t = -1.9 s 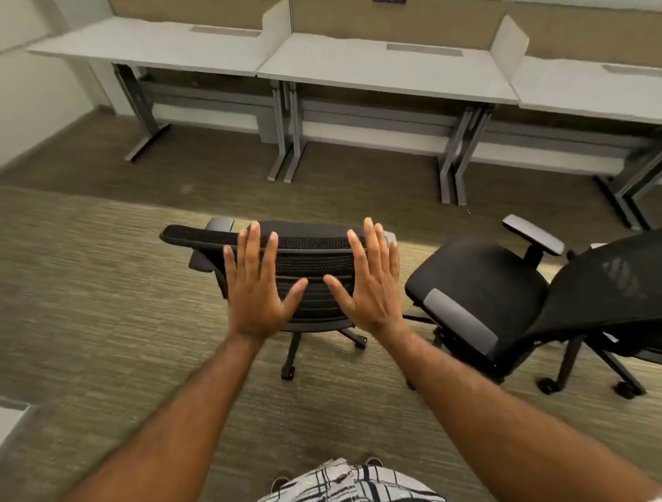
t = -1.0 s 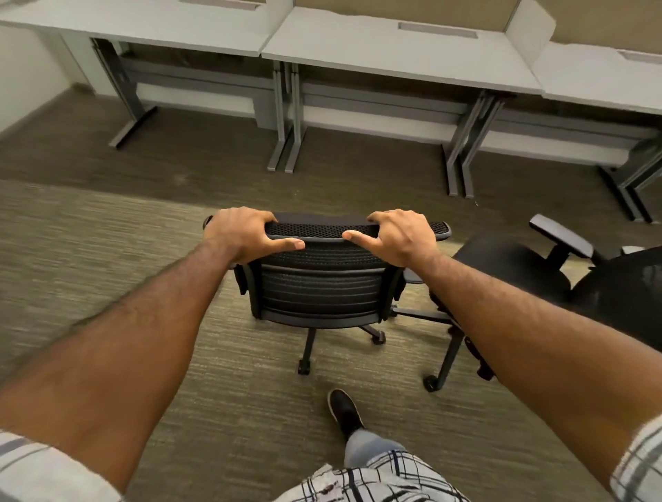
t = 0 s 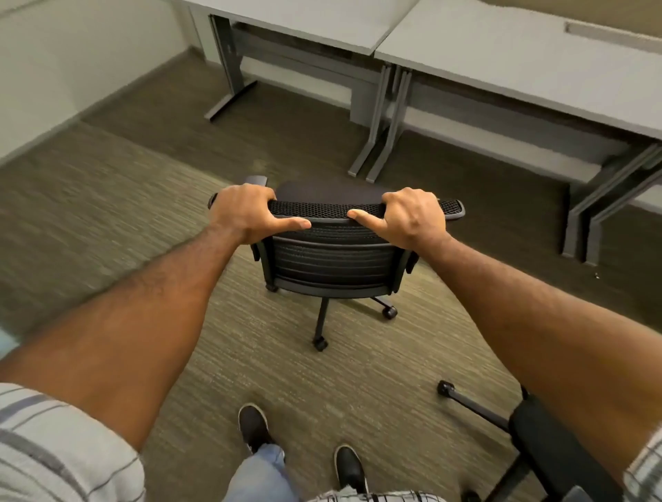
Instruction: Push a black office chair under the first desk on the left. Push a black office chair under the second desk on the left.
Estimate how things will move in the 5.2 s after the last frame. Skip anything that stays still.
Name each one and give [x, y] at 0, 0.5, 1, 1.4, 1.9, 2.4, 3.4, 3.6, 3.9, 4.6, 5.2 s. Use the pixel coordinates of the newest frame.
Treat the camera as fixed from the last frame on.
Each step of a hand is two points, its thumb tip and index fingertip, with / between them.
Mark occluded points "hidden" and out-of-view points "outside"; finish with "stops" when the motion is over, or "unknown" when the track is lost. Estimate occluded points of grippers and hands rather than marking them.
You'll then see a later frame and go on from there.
black mesh-back office chair: [331, 250] [227, 159] [177, 99] [157, 53] [114, 19] outside outside outside outside [221, 106] [221, 106]
left hand: [308, 218]/[265, 212] [217, 132]/[195, 134] [161, 66]/[149, 73] [128, 22]/[125, 34] outside/[92, 3] outside outside outside outside [141, 18]/[176, 3] [231, 110]/[295, 103]
right hand: [345, 207]/[390, 217] [250, 131]/[293, 138] [192, 64]/[232, 74] [155, 25]/[194, 40] outside/[147, 11] outside outside outside outside [155, 51]/[189, 41] [222, 148]/[250, 156]

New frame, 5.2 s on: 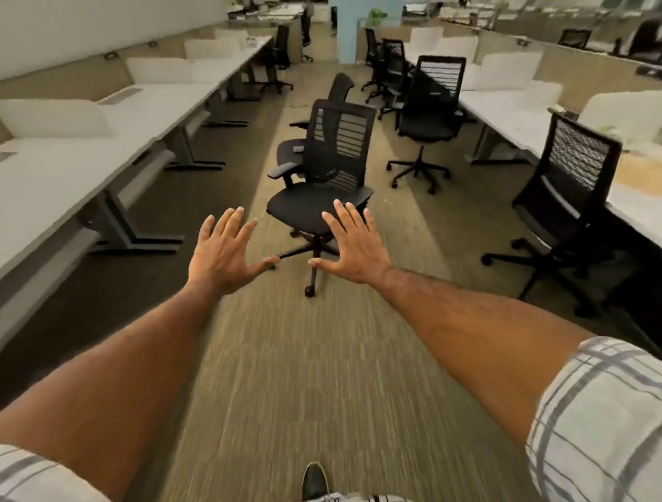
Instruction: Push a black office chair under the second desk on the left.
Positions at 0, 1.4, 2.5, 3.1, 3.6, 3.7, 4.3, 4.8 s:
black mesh-back office chair: [323, 186] [323, 186] [323, 186] [322, 184] [334, 189] [337, 190] [334, 192] [314, 198]
left hand: [282, 251]/[256, 220] [379, 133]/[361, 130] [378, 101]/[356, 109] [363, 112]/[348, 107] [372, 111]/[358, 109] [376, 110]/[362, 115] [371, 107]/[370, 120] [352, 117]/[350, 130]
right hand: [315, 257]/[330, 209] [402, 134]/[407, 118] [384, 96]/[375, 86] [368, 85]/[359, 79] [360, 90]/[342, 91] [364, 92]/[344, 95] [363, 105]/[350, 111] [346, 110]/[332, 117]

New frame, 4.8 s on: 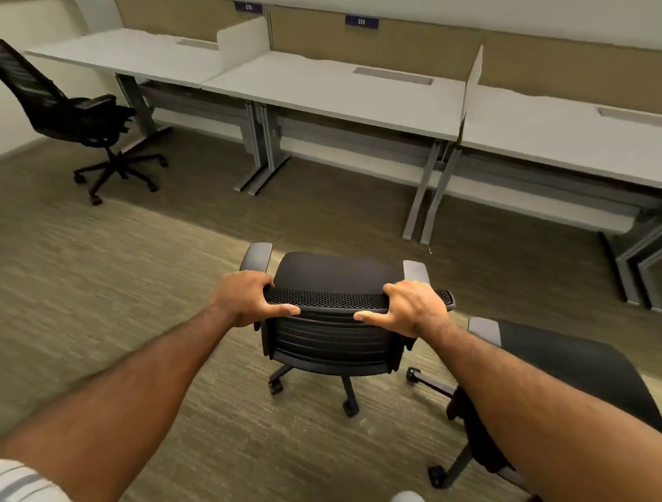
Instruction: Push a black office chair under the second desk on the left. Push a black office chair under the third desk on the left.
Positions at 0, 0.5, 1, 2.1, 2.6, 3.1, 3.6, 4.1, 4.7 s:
black mesh-back office chair: [336, 326] [318, 271] [295, 233] [257, 174] [250, 168] [248, 165] [245, 161] [272, 176] [272, 176]
left hand: [297, 303]/[263, 295] [298, 222]/[273, 223] [263, 159]/[248, 164] [200, 97]/[202, 104] [188, 83]/[192, 91] [188, 82]/[191, 90] [197, 76]/[199, 73] [210, 71]/[220, 66] [258, 121]/[279, 111]
right hand: [354, 311]/[389, 301] [342, 221]/[365, 219] [299, 161]/[322, 163] [226, 96]/[249, 106] [206, 87]/[228, 98] [204, 89]/[225, 97] [214, 75]/[239, 78] [227, 82]/[255, 75] [264, 136]/[301, 128]

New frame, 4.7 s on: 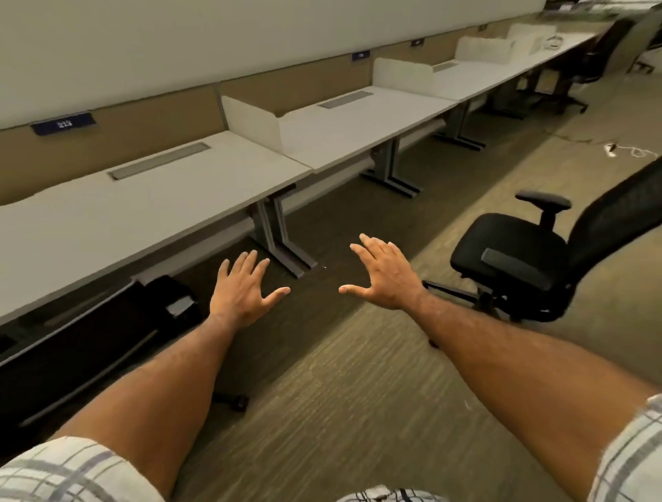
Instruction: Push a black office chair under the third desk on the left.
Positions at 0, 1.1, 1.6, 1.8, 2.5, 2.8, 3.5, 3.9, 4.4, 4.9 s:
black mesh-back office chair: [548, 259] [548, 259] [548, 259] [548, 259] [548, 259] [553, 257] [536, 249] [489, 229] [449, 212] [414, 199]
left hand: [289, 285]/[265, 257] outside outside outside outside outside outside/[638, 177] [601, 149]/[556, 164] [525, 136]/[491, 151] [474, 123]/[447, 139]
right hand: [341, 287]/[355, 243] outside outside outside outside outside outside/[659, 157] [611, 143]/[580, 149] [536, 131]/[518, 135] [485, 118]/[470, 124]

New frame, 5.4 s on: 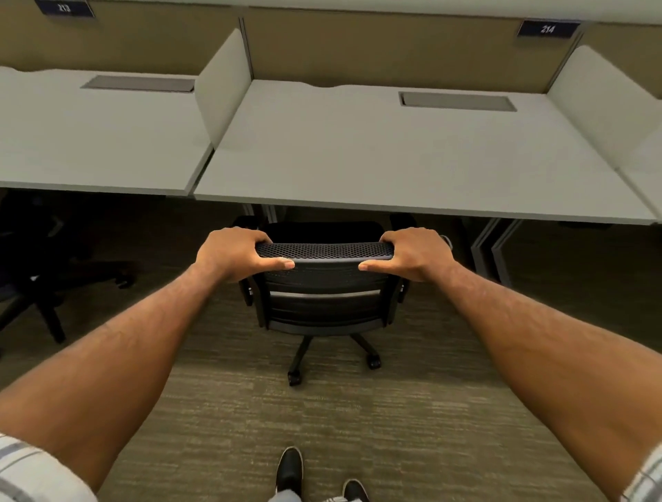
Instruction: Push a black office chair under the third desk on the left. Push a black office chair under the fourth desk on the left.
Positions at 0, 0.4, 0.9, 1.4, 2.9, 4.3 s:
black mesh-back office chair: [324, 288] [311, 272] [308, 267] [308, 266] [308, 266] hidden
left hand: [293, 260]/[273, 248] [262, 220]/[255, 214] [244, 214]/[242, 204] [253, 213]/[244, 182] outside outside
right hand: [360, 265]/[385, 253] [323, 233]/[355, 228] [304, 226]/[343, 226] [315, 222]/[344, 193] outside outside

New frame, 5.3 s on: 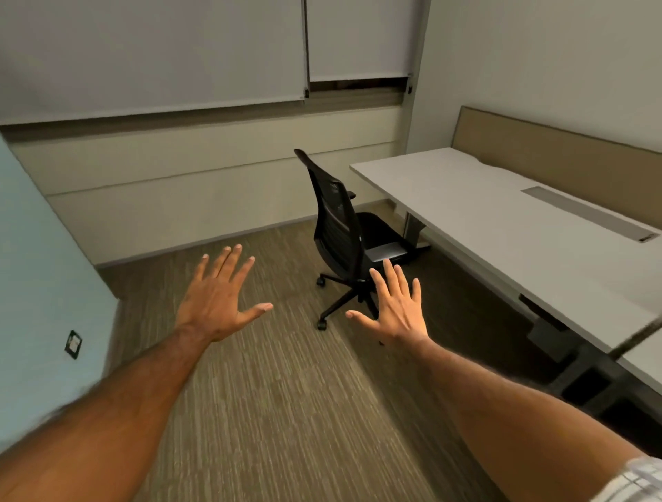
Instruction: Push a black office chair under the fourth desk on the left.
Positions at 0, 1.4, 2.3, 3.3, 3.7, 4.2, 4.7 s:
black mesh-back office chair: [354, 240] [354, 240] [346, 248] [353, 261] [374, 266] [401, 270] [418, 273]
left hand: [270, 294]/[248, 253] [302, 159]/[305, 146] [301, 160]/[314, 167] [314, 174]/[320, 177] [340, 180]/[343, 182] [375, 180]/[382, 187] [394, 178]/[400, 187]
right hand: [346, 304]/[371, 264] [327, 163]/[353, 155] [309, 171]/[329, 186] [325, 183]/[345, 197] [347, 182]/[368, 199] [384, 187]/[404, 204] [403, 185]/[424, 201]

